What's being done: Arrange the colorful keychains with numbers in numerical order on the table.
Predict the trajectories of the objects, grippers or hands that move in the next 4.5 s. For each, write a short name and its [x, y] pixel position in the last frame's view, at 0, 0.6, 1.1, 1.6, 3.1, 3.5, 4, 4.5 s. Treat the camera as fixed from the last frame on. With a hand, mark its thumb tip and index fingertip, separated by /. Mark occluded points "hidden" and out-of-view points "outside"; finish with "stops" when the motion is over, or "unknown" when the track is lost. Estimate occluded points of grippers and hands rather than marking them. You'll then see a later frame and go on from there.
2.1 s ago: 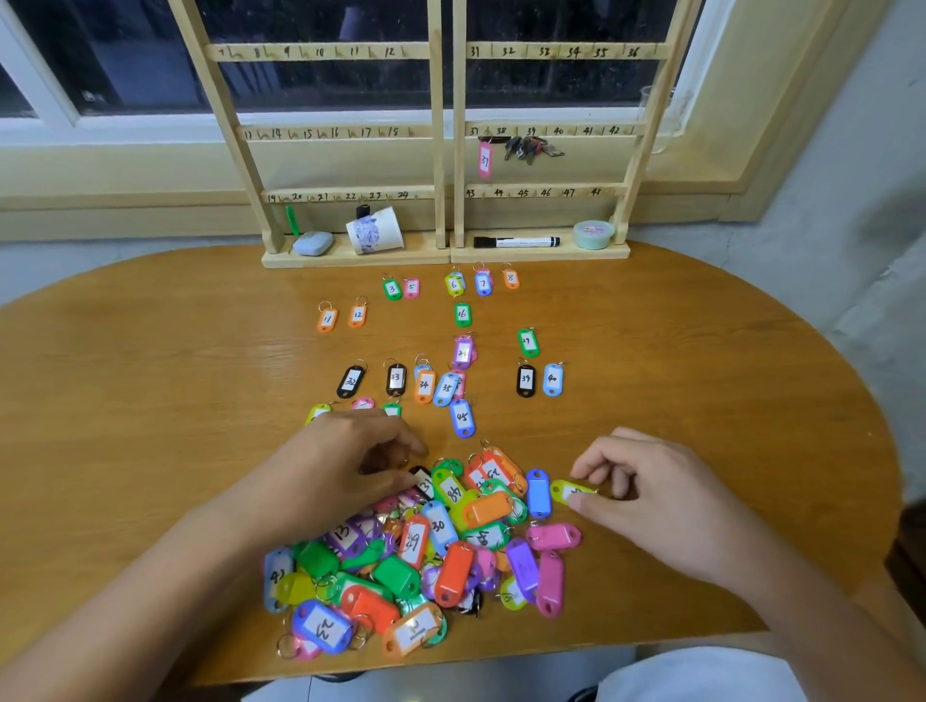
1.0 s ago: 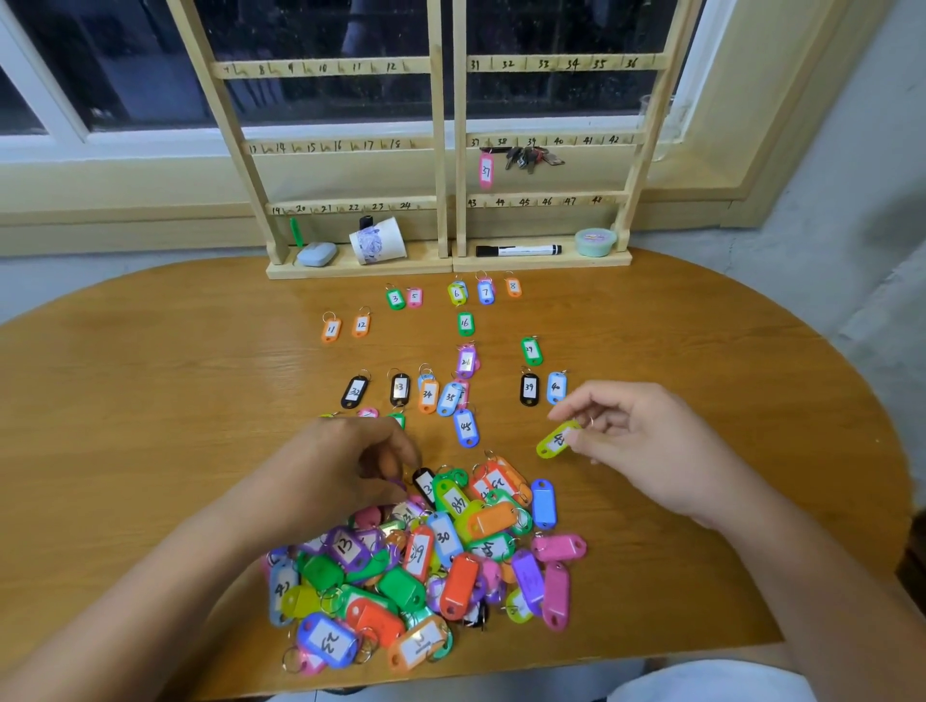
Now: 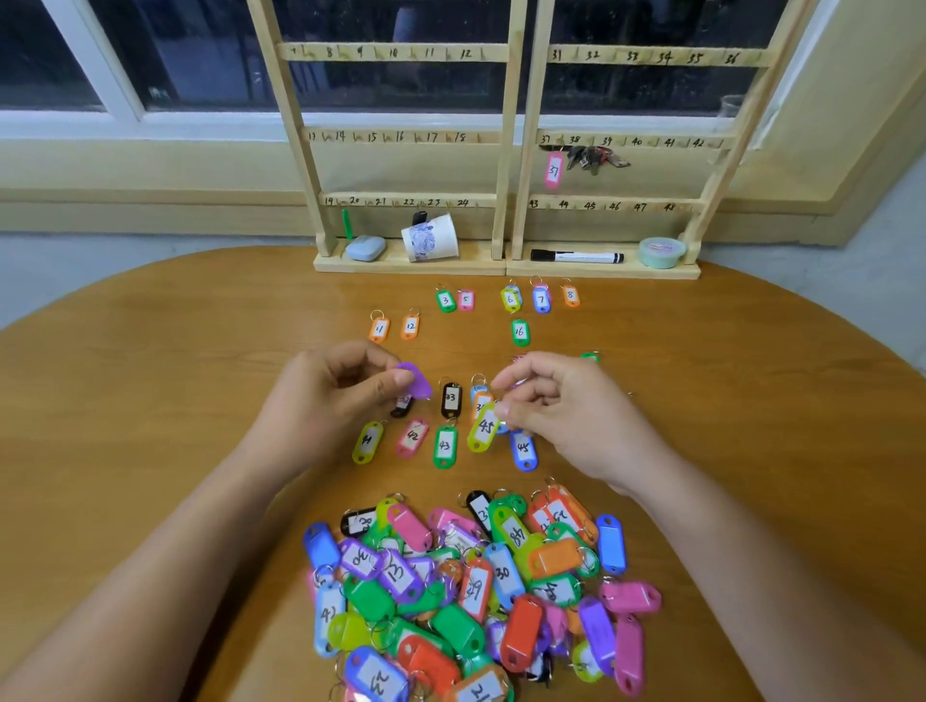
yellow key tag 45: [485, 427] [479, 430] [491, 456] [486, 460] [502, 479] [533, 425] [529, 444] [515, 453]
purple key tag 32: [414, 382] [394, 359] [410, 371] [425, 392] [430, 415] [428, 416] [430, 424] [440, 435]
left hand: [406, 378]/[402, 385] [388, 365]/[390, 362] [406, 386]/[405, 382] [425, 399]/[422, 363] [425, 394]/[431, 395] [424, 394]/[426, 396] [427, 401]/[429, 402] [435, 412]/[435, 410]
right hand: [500, 410]/[498, 395] [487, 402]/[490, 397] [499, 423]/[500, 416] [480, 451]/[506, 434] [500, 482]/[514, 469] [532, 426]/[546, 417] [528, 441]/[541, 433] [517, 440]/[532, 435]

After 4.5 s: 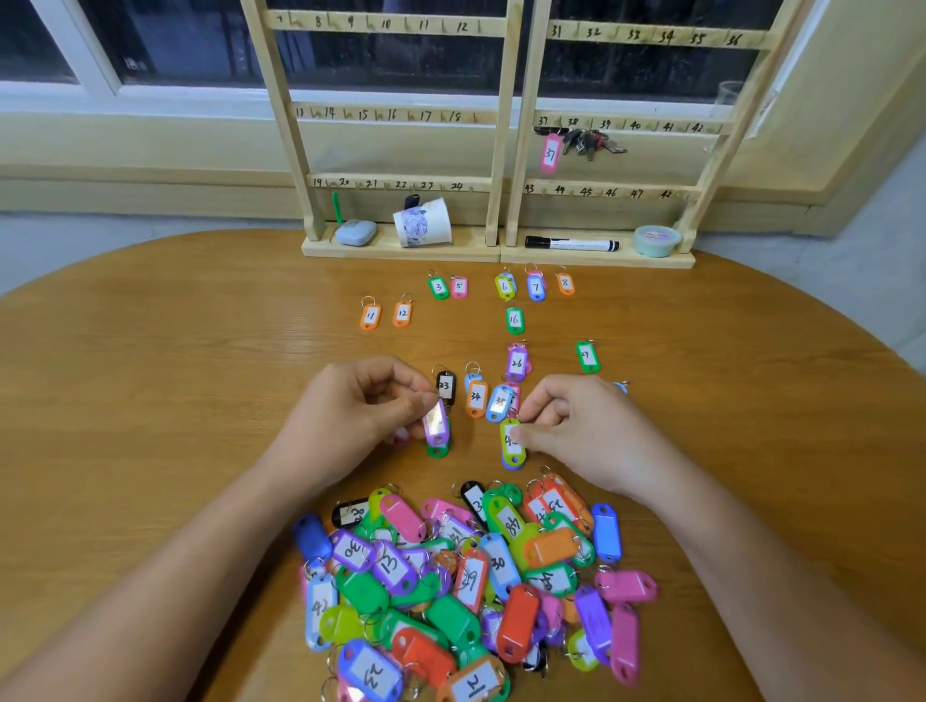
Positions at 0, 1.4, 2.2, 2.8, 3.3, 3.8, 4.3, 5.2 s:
purple key tag 32: [435, 423] [396, 382] [391, 391] stops
pink key tag 27: [404, 518] [404, 518] [405, 518] [416, 510] [432, 476] [472, 353] [464, 362] [455, 365]
orange key tag 46: [551, 547] [551, 547] [543, 547] [551, 538] [544, 467] [509, 356] [490, 364] [558, 350]
left hand: [430, 400]/[430, 398] [404, 366]/[394, 352] [397, 528]/[414, 489] [408, 520]/[423, 496] [417, 471]/[422, 472] [458, 364]/[458, 361] [470, 374]/[456, 382] [454, 368]/[449, 380]
right hand: [512, 428]/[528, 424] [535, 397]/[536, 405] [550, 542]/[549, 518] [552, 545]/[560, 536] [562, 477]/[556, 472] [531, 373]/[526, 364] [510, 401]/[495, 379] [567, 346]/[584, 327]

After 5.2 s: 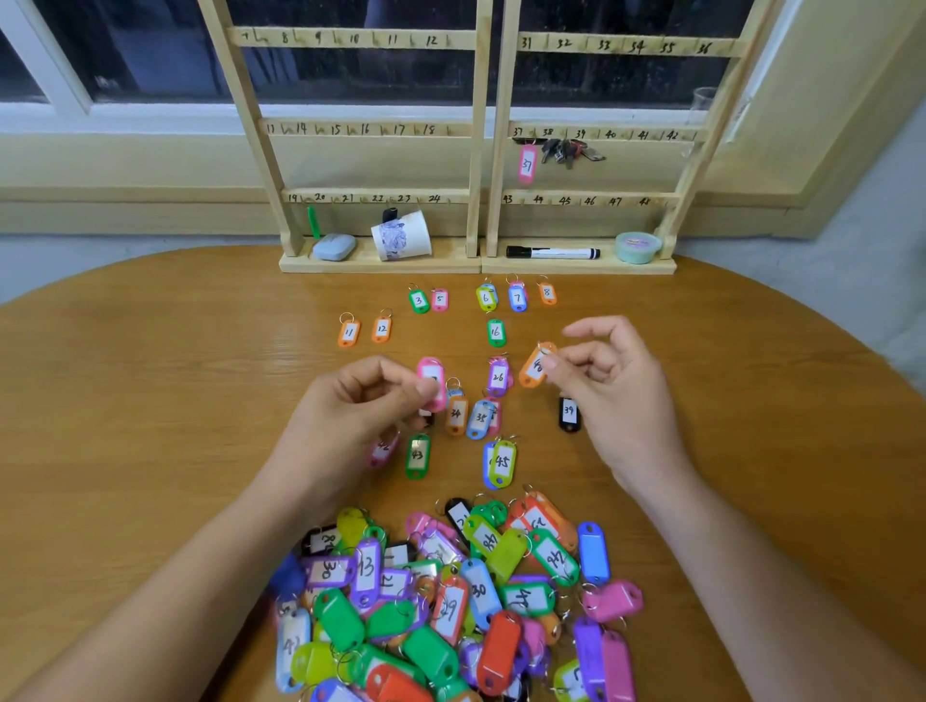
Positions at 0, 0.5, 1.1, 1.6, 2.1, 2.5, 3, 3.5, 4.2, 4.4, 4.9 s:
pink key tag 27: [431, 384] [419, 382] [425, 400] [401, 380] [511, 364] [537, 367] [525, 371] stops
orange key tag 46: [537, 365] [534, 398] [536, 458] stops
left hand: [429, 388]/[425, 400] [417, 387]/[414, 383] [409, 382]/[414, 393] [386, 364]/[389, 367] [501, 347]/[499, 352] [538, 341]/[524, 352] [519, 347]/[510, 352] [482, 379]/[479, 380] [351, 534]/[363, 502] [353, 545]/[371, 506] [358, 530]/[373, 507]
right hand: [545, 360]/[562, 341] [543, 388]/[551, 384] [530, 437]/[547, 437] [560, 377]/[566, 393] [598, 350]/[594, 362] [596, 354]/[592, 364] [594, 354]/[590, 365] [562, 396]/[563, 405] [556, 527]/[562, 513] [537, 504]/[548, 496] [537, 475]/[549, 492]

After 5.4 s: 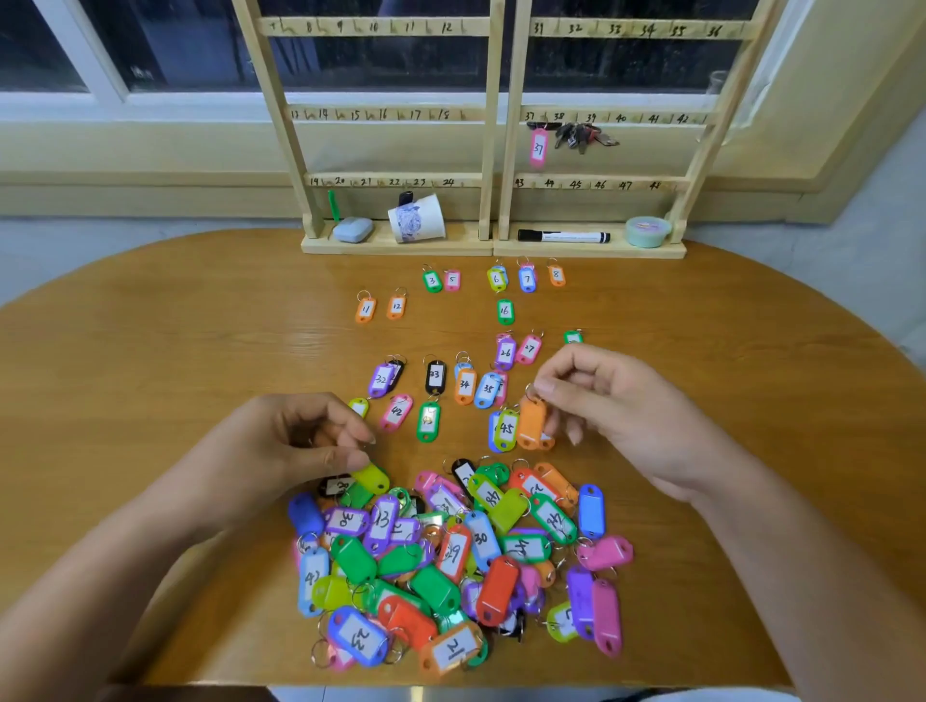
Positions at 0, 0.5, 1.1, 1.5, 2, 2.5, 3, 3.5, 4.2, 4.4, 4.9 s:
orange key tag 4: [532, 423] [505, 389] [522, 374] [498, 377] [500, 369] [523, 352] [467, 274] [449, 254] [446, 273] stops
yellow key tag 14: [369, 476] [420, 396] [496, 389] [483, 377] [466, 362] [449, 347] [409, 315] [389, 301] [377, 301] [390, 304] [392, 311]
left hand: [363, 462]/[368, 443] [406, 368]/[420, 375] [468, 382]/[488, 384] [515, 396]/[473, 377] [484, 378]/[487, 385] [449, 354]/[440, 336] [402, 314]/[396, 321] [391, 297]/[393, 304] [384, 303]/[389, 284] [375, 294]/[393, 283] [388, 309]/[386, 301]
right hand: [542, 385]/[539, 396] [511, 349]/[509, 356] [529, 344]/[524, 343] [514, 354]/[517, 357] [510, 360]/[512, 358] [529, 349]/[531, 329] [474, 273]/[478, 263] [461, 250]/[455, 241] [454, 265]/[453, 258] [450, 268]/[453, 266] [458, 239]/[462, 240]

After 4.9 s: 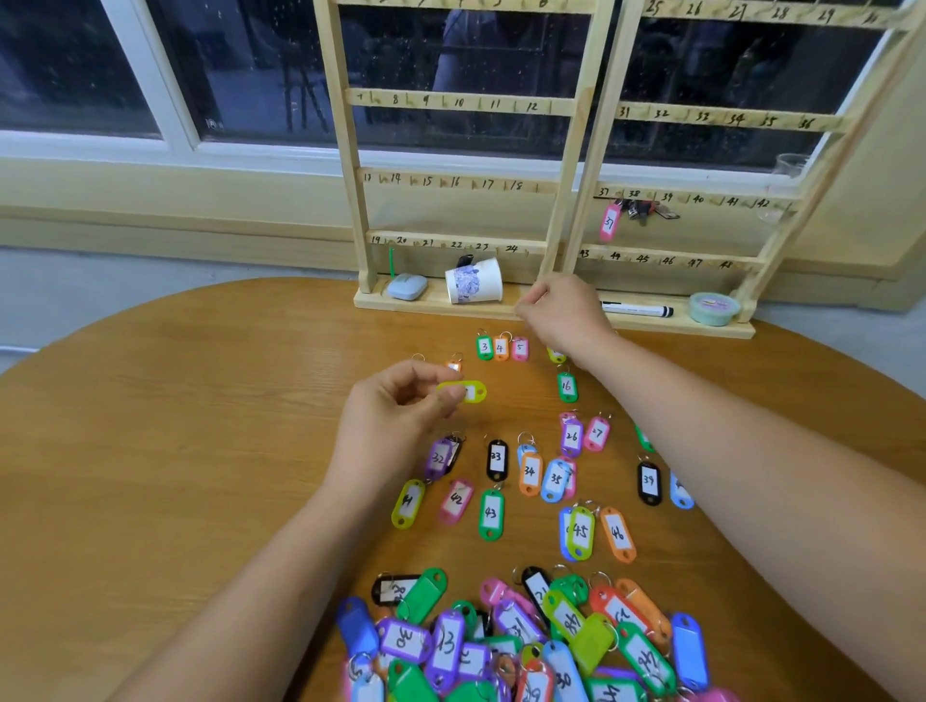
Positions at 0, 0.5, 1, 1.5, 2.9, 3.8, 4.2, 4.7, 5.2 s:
yellow key tag 14: [463, 391] [496, 419] [510, 435] [469, 384] [506, 378] stops
black key tag 28: [395, 589] [395, 589] [395, 589] [395, 589] [395, 589] [403, 585] [400, 571] [397, 555] [450, 491]
blue key tag 38: [689, 650] [689, 650] [689, 650] [689, 650] [689, 650] [686, 641] [699, 613] [701, 625] [685, 512]
left hand: [459, 388]/[456, 379] [481, 406]/[482, 399] [509, 428]/[492, 410] [472, 371]/[459, 373] [456, 519]/[435, 507] [396, 583]/[407, 557] [397, 589]/[404, 552] [395, 561]/[389, 550] [443, 490]/[465, 483]
right hand: [520, 307]/[524, 309] [541, 408]/[542, 423] [527, 439]/[527, 447] [588, 437]/[582, 442] [621, 535]/[622, 538] [695, 656]/[701, 622] [709, 639]/[738, 625] [709, 645]/[713, 622] [691, 533]/[684, 501]

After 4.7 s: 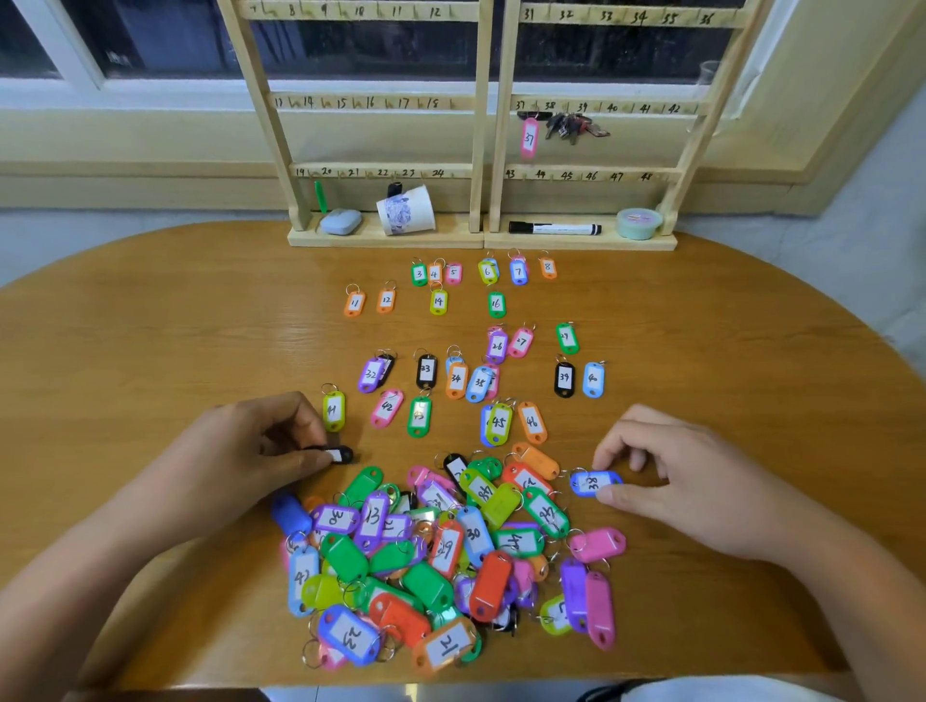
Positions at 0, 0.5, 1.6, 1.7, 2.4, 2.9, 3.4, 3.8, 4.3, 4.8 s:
black key tag 28: [330, 454] [370, 391] [530, 274] [534, 269] [522, 320] [548, 338] stops
blue key tag 38: [595, 483] [583, 393] [605, 284] [606, 286] [595, 292] [591, 296] [589, 299] [577, 307] [542, 362] [539, 375]
left hand: [327, 458]/[320, 448] [363, 391]/[381, 382] [528, 258]/[525, 248] [533, 254]/[532, 243] [520, 303]/[518, 285] [548, 316]/[543, 304] [540, 312]/[530, 303] [462, 315]/[456, 313] [418, 344]/[416, 347] [417, 342]/[409, 345]
right hand: [601, 498]/[603, 479] [587, 410]/[582, 383] [610, 292]/[608, 286] [610, 293]/[608, 288] [599, 297]/[599, 292] [596, 301]/[600, 295] [596, 302]/[600, 289] [582, 311]/[586, 294] [547, 360]/[549, 349] [558, 345]/[563, 344]

